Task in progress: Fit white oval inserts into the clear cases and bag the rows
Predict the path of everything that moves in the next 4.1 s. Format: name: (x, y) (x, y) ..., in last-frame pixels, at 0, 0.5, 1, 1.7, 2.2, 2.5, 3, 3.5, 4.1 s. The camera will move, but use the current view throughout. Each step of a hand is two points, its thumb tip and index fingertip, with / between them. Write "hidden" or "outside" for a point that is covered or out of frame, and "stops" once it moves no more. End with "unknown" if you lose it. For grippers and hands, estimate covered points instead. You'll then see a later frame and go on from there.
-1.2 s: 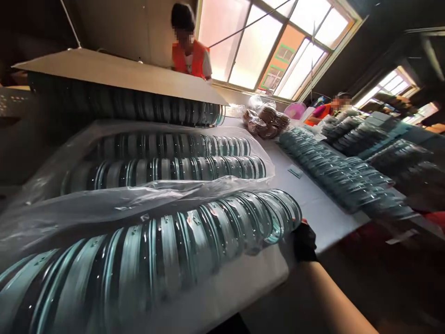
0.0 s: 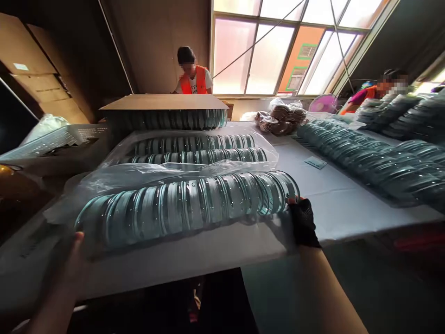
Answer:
row of clear teal-edged oval cases: (189, 208) (186, 206) (189, 216) (172, 218) (164, 221) (173, 222) (187, 213) (189, 212) (200, 215)
right hand: (290, 198)/(293, 199) (293, 197)/(294, 202) (270, 179)/(265, 174) (122, 203)/(126, 201) (109, 204)/(117, 201) (98, 250)/(113, 242) (128, 211)/(138, 206) (145, 196)/(147, 199) (131, 258)/(139, 252)

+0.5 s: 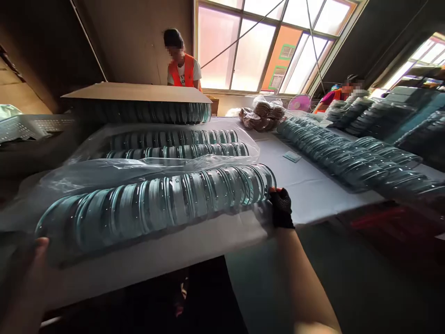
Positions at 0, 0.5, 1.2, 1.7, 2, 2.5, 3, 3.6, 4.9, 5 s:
row of clear teal-edged oval cases: (170, 201) (172, 211) (154, 214) (145, 217) (155, 218) (170, 208) (172, 207) (183, 209) (185, 208) (186, 204)
right hand: (271, 187)/(273, 192) (251, 171)/(247, 166) (97, 203)/(102, 200) (79, 205)/(90, 201) (68, 255)/(87, 245) (103, 210)/(115, 204) (124, 193)/(126, 197) (109, 259)/(119, 252) (141, 193)/(145, 191) (137, 212)/(145, 209)

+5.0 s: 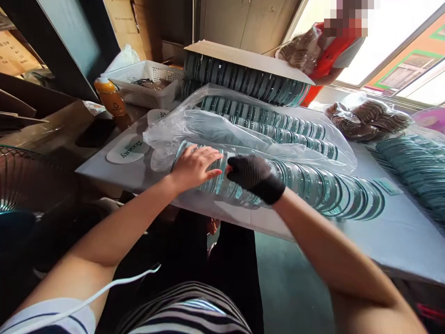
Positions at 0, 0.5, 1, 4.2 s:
row of clear teal-edged oval cases: (275, 182) (272, 181) (266, 181) (258, 179)
left hand: (221, 171)/(222, 157) (223, 171)/(228, 157) (239, 183)/(245, 163) (259, 181)/(264, 165)
right hand: (228, 169)/(230, 170) (244, 178)/(241, 177) (247, 154)/(246, 155) (245, 205)/(246, 200)

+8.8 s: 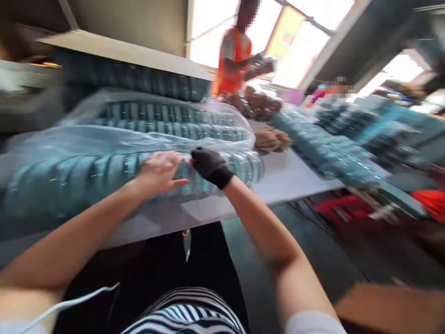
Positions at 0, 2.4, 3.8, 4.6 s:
row of clear teal-edged oval cases: (143, 176) (165, 175) (170, 173) (164, 176)
left hand: (187, 179)/(183, 160) (198, 177)/(197, 156) (219, 175)/(216, 156) (233, 177)/(233, 154)

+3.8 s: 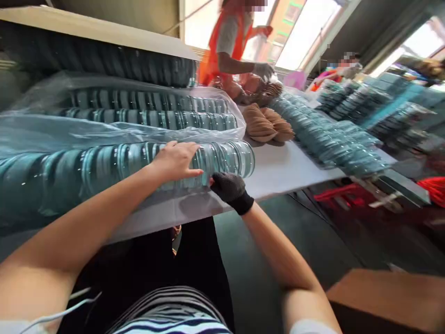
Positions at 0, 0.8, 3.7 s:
row of clear teal-edged oval cases: (136, 169) (131, 173) (186, 157)
left hand: (195, 168)/(192, 146) (212, 168)/(213, 142) (229, 166)/(227, 149)
right hand: (203, 175)/(205, 175) (219, 140)/(217, 136) (235, 178)/(236, 177)

